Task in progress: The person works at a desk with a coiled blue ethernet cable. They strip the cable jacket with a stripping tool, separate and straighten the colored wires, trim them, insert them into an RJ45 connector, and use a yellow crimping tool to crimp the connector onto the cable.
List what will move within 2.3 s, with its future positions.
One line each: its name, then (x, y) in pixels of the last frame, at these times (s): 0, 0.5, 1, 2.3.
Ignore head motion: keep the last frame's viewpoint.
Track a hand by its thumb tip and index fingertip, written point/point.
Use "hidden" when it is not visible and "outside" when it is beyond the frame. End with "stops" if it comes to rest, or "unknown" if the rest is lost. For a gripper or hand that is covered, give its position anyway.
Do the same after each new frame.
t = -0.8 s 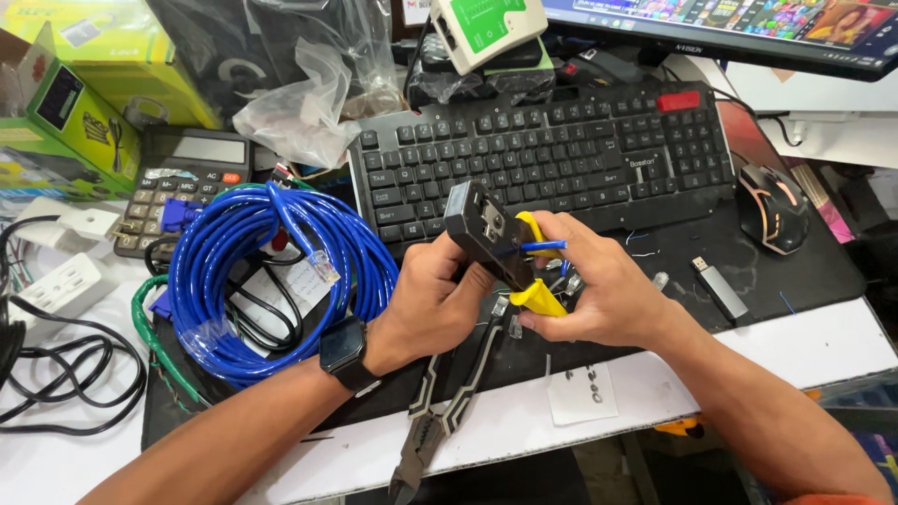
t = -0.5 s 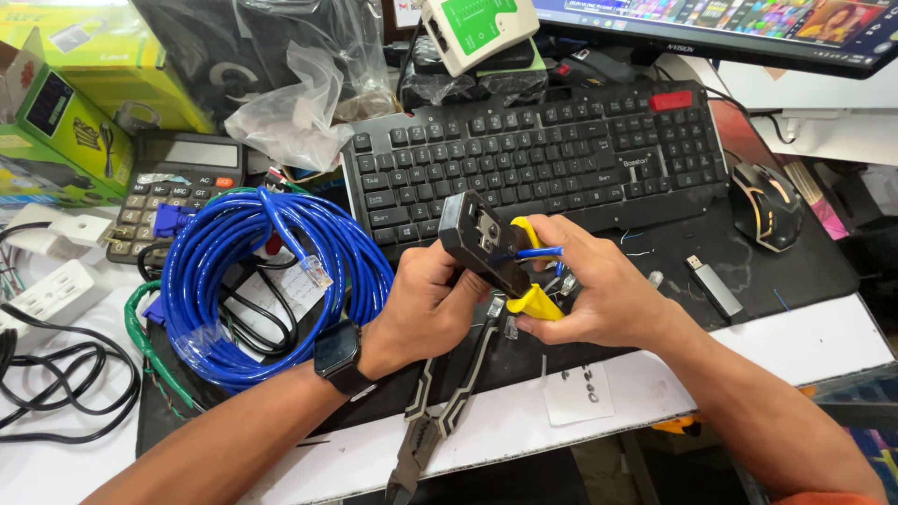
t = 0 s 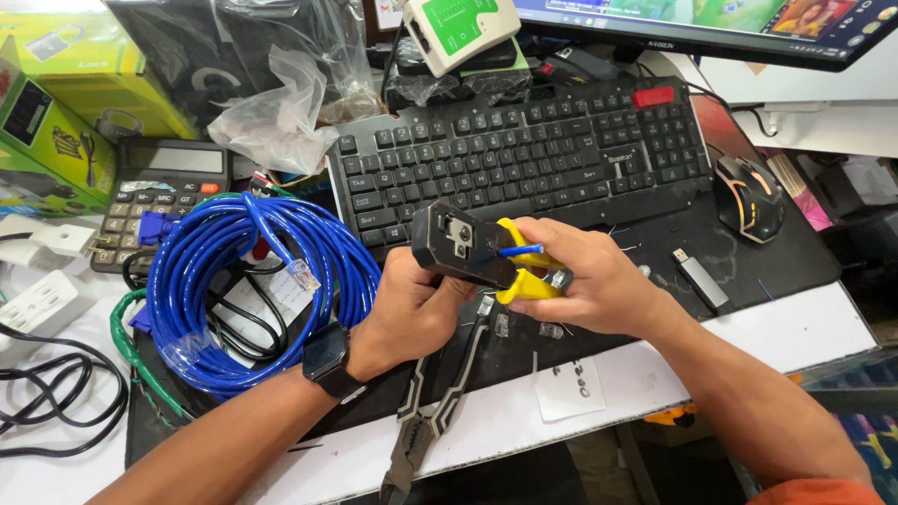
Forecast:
yellow-handled crimping tool: (494, 260) (500, 264) (503, 275) (545, 311)
blue ethernet cable end: (516, 251) (521, 251) (524, 268) (477, 222)
left hand: (476, 267)/(491, 271) (477, 277)/(483, 250) (464, 291)/(480, 277) (467, 249)/(471, 234)
right hand: (517, 307)/(510, 225) (523, 306)/(513, 223) (535, 309)/(515, 233) (611, 337)/(540, 266)

